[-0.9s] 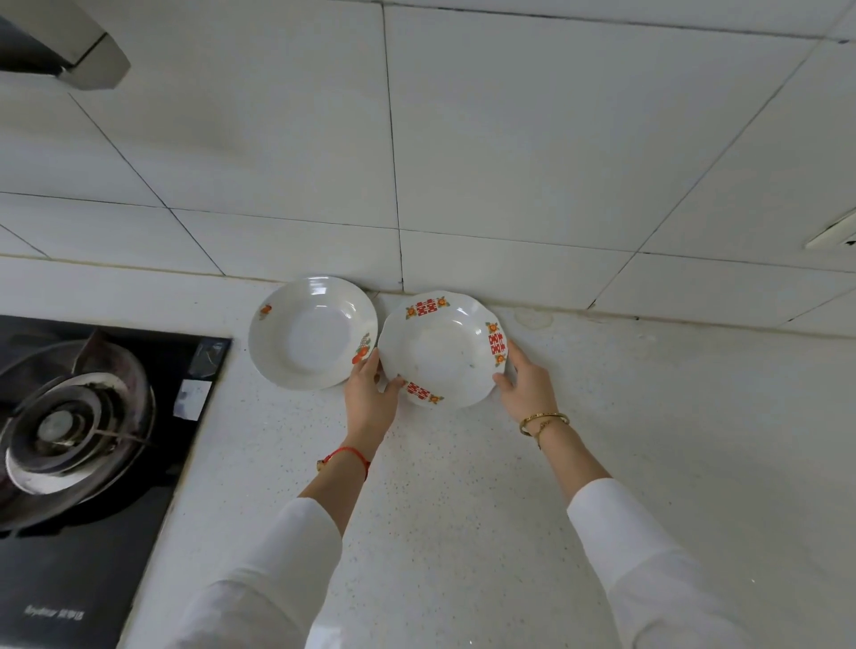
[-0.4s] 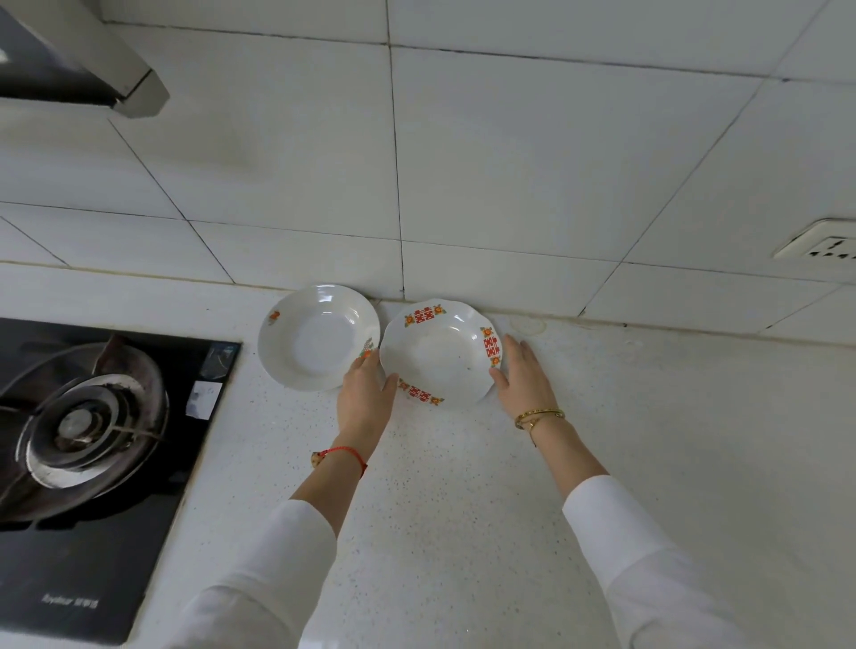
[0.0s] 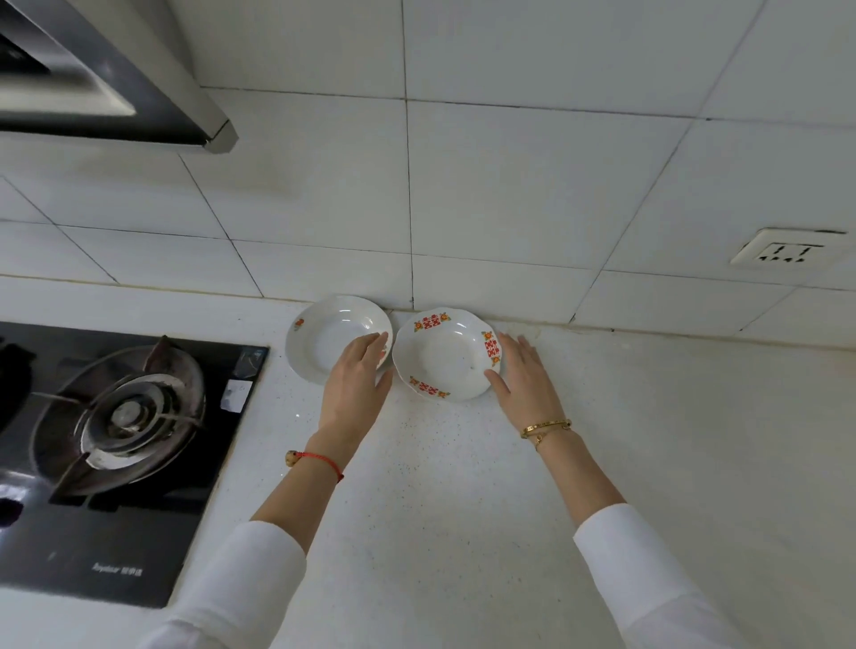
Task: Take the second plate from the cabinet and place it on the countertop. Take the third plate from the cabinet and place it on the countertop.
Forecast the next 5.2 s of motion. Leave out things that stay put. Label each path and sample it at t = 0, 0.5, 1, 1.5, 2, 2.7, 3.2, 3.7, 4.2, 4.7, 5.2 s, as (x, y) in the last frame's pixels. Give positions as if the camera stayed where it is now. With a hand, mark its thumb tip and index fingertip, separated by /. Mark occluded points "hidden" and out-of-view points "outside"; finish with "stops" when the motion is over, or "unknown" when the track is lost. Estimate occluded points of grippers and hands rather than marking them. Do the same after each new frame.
white plate with pale pink flowers: hidden hidden hidden hidden (555, 583) (555, 583) (555, 583) (555, 583) (550, 563) (545, 625) outside
left hand: (389, 370)/(381, 337) (344, 466)/(341, 423) (324, 634)/(320, 574) outside outside outside outside/(498, 637) (511, 578)/(502, 553) (514, 567)/(515, 546) (503, 633)/(509, 609) outside
right hand: (488, 368)/(502, 333) (513, 460)/(533, 414) (556, 648)/(579, 580) outside outside outside outside/(603, 638) (585, 594)/(597, 574) (583, 577)/(586, 560) (579, 639)/(579, 613) outside

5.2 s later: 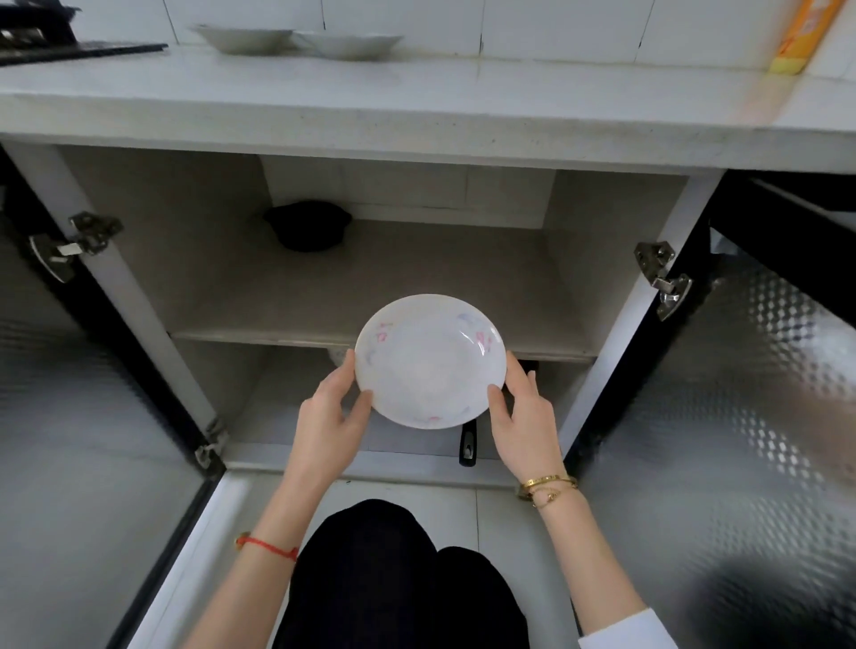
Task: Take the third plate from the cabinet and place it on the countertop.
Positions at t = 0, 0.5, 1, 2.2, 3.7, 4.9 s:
white plate with pale pink flowers: (431, 361) (391, 399) (395, 374) hidden outside outside
left hand: (366, 390)/(362, 339) (320, 443)/(311, 384) (327, 421)/(319, 369) unknown
right hand: (498, 386)/(495, 339) (466, 424)/(472, 371) (460, 405)/(468, 358) unknown

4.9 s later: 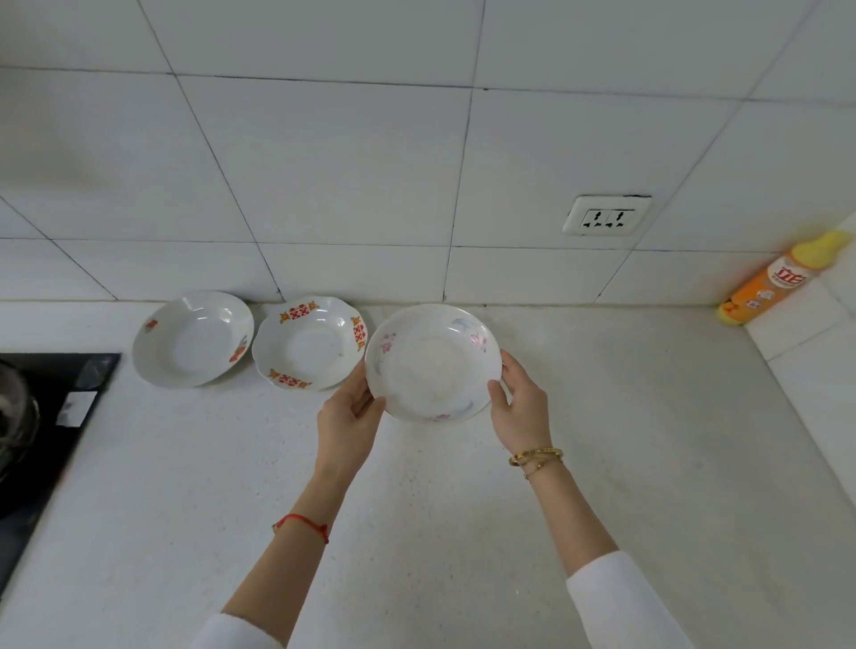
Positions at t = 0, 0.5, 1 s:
white plate with pale pink flowers: (433, 363) (423, 343) (421, 339)
left hand: (381, 399)/(376, 354) (386, 371)/(381, 332) (387, 365)/(382, 337)
right hand: (495, 384)/(490, 349) (472, 361)/(468, 338) (466, 353)/(465, 330)

